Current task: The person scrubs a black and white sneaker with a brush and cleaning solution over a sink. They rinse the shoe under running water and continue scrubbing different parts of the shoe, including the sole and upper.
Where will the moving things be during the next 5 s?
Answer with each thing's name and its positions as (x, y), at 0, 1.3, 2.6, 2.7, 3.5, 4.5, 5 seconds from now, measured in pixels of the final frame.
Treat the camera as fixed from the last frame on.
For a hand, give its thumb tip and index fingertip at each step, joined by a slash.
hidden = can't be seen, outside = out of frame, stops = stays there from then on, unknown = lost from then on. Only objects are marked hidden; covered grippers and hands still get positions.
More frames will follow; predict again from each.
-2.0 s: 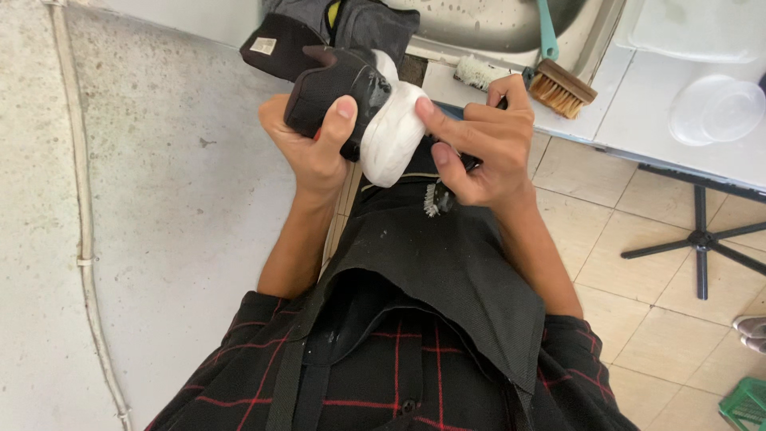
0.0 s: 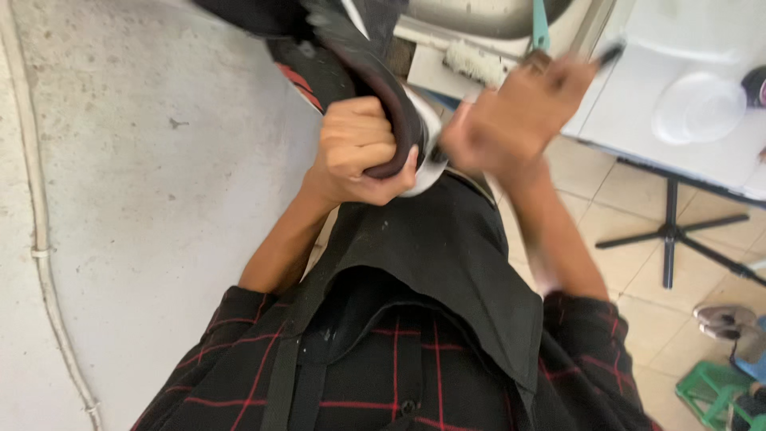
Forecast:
black sneaker with white sole: (359, 84) (343, 95) (322, 84) (320, 84) (303, 93) (267, 138) (332, 4)
small black detailing brush: (533, 98) (449, 106) (455, 45) (441, 71) outside outside outside
left hand: (419, 149)/(370, 173) (321, 115)/(298, 140) (277, 111)/(264, 147) (277, 115)/(269, 145) (247, 132)/(237, 155) (208, 178)/(205, 193) (358, 115)/(325, 122)
right hand: (498, 91)/(506, 126) (399, 101)/(418, 133) (417, 13)/(420, 38) (410, 45)/(413, 66) outside outside outside

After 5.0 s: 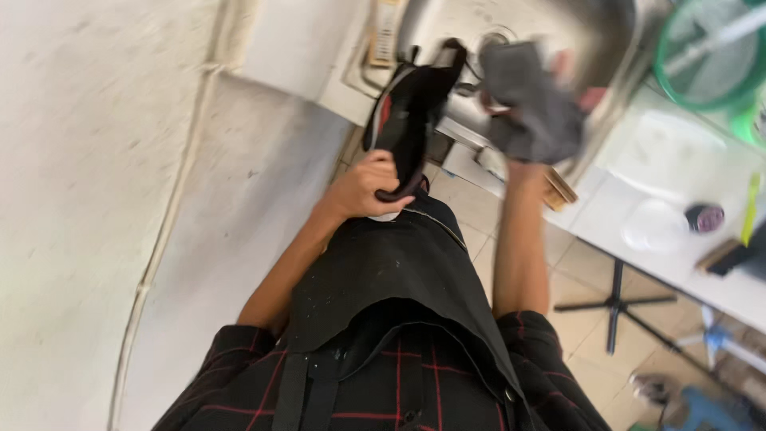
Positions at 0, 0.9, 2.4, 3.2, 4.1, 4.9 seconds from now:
black sneaker with white sole: (409, 120) (461, 145) (581, 152) (564, 139) (535, 202) (506, 162)
gray and yellow microfiber cloth: (530, 102) (572, 162) (603, 231) (525, 220) (590, 176) (501, 233)
left hand: (413, 202)/(383, 201) (419, 208)/(452, 191) (530, 210)/(551, 158) (545, 201)/(542, 156) (558, 198)/(532, 201) (445, 140)/(456, 95)
right hand: (629, 111)/(603, 111) (572, 167)/(565, 118) (619, 270)/(639, 222) (539, 220)/(547, 187) (567, 240)/(579, 197) (611, 239)/(563, 182)

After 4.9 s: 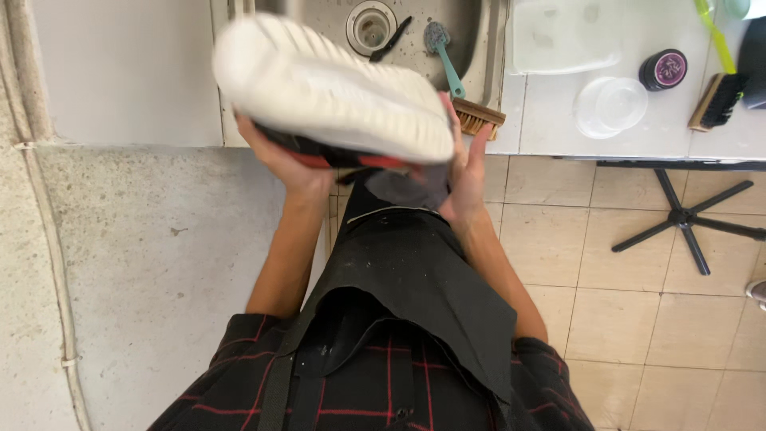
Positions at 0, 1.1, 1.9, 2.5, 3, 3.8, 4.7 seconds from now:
black sneaker with white sole: (335, 102) (250, 197) (302, 73) (267, 121) (222, 125) (370, 10) (378, 27)
small black detailing brush: (388, 43) (388, 43) (388, 43) (326, 77) (230, 67) stops
gray and yellow microfiber cloth: (419, 182) (207, 103) (254, 93) stops
teal long-handled scrub brush: (445, 57) (445, 57) (445, 57) (445, 57) (445, 57) (470, 24) outside
left hand: (237, 105)/(243, 62) (254, 196)/(246, 177) (357, 92)/(348, 51) (315, 132)/(297, 102) (268, 128)/(261, 102) (411, 40)/(414, 4) (372, 42)/outside
right hand: (492, 128)/(435, 99) (176, 99)/(160, 79) (367, 43)/(372, 31) (304, 67)/(310, 57) (243, 47)/(241, 42) (475, 29)/(478, 31) outside

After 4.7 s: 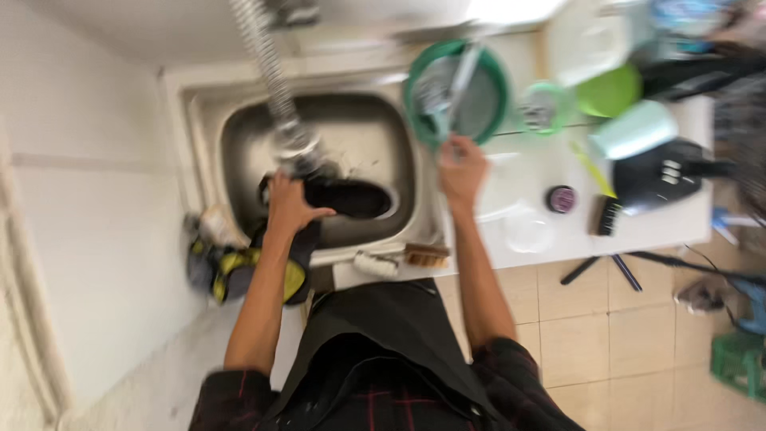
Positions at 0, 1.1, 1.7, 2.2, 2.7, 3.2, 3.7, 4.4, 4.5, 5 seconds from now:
black sneaker with white sole: (335, 199) (298, 203) (301, 207) (302, 199) (302, 203) (308, 202) (352, 196) (311, 200) (312, 207) (301, 203)
teal long-handled scrub brush: (440, 123) (301, 213) (292, 214) (295, 195) (290, 212) (294, 215) (440, 138) (409, 130) (375, 150) (283, 194)
left hand: (332, 215)/(307, 178) (288, 219)/(282, 175) (275, 201)/(279, 169) (286, 221)/(283, 169) (283, 221)/(289, 165) (275, 222)/(297, 164) (363, 197)/(345, 172) (306, 213)/(279, 213) (300, 212)/(258, 216) (280, 210)/(258, 170)
right hand: (445, 148)/(446, 143) (322, 220)/(320, 218) (304, 214)/(312, 220) (309, 206)/(314, 208) (308, 219)/(311, 219) (305, 218)/(309, 218) (440, 167)/(443, 158) (423, 156)/(426, 149) (392, 175)/(393, 171) (303, 205)/(308, 213)

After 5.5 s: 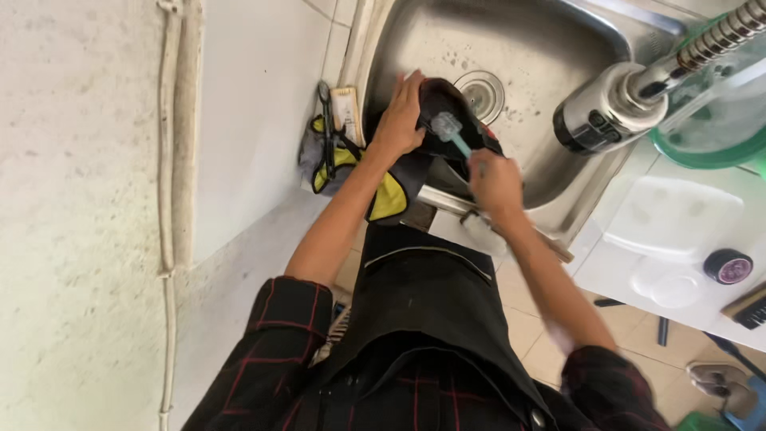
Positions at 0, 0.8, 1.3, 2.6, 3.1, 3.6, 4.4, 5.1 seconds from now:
black sneaker with white sole: (452, 132) (449, 131) (452, 133) (475, 142) (508, 102) (445, 99) (441, 87) (436, 88)
teal long-handled scrub brush: (461, 144) (434, 119) (466, 138) (681, 148) (690, 124) (438, 121) (426, 98) (434, 127)
left hand: (433, 128)/(430, 63) (429, 132)/(421, 59) (436, 141)/(429, 69) (471, 143)/(499, 113) (481, 102)/(480, 106) (431, 80)/(408, 66) (421, 74)/(409, 62) (426, 75)/(413, 65)
right hand: (466, 157)/(464, 159) (443, 132)/(447, 145) (465, 152)/(467, 152) (654, 182)/(669, 168) (669, 159)/(676, 143) (441, 128)/(427, 120) (442, 119)/(430, 106) (441, 146)/(431, 145)

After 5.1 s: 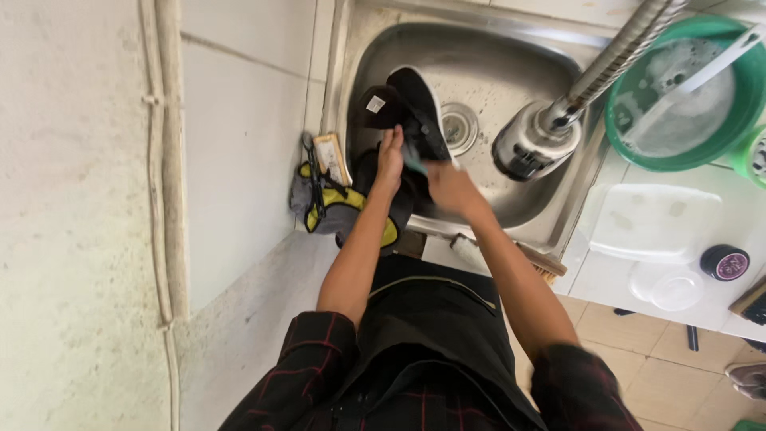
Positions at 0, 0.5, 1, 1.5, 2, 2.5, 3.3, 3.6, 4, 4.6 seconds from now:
black sneaker with white sole: (413, 126) (412, 118) (416, 124) (429, 126) (416, 127) (414, 131) (414, 148) (405, 149) (450, 163) (450, 165)
teal long-handled scrub brush: (414, 162) (413, 162) (410, 150) (419, 144) (417, 154) (410, 167) (412, 160) (411, 171) (507, 175) (645, 138)
left hand: (401, 116)/(390, 108) (383, 113)/(386, 103) (401, 124)/(390, 110) (410, 118)/(401, 107) (403, 122)/(391, 115) (391, 123)/(384, 123) (402, 141)/(404, 164) (398, 150)/(402, 158) (433, 177)/(425, 191) (445, 189)/(443, 174)
right hand: (422, 178)/(414, 178) (420, 169)/(406, 162) (420, 167)/(411, 159) (426, 159)/(409, 153) (432, 172)/(415, 168) (419, 180)/(406, 168) (417, 175)/(402, 167) (423, 178)/(408, 172) (513, 204)/(504, 177) (635, 170)/(636, 150)

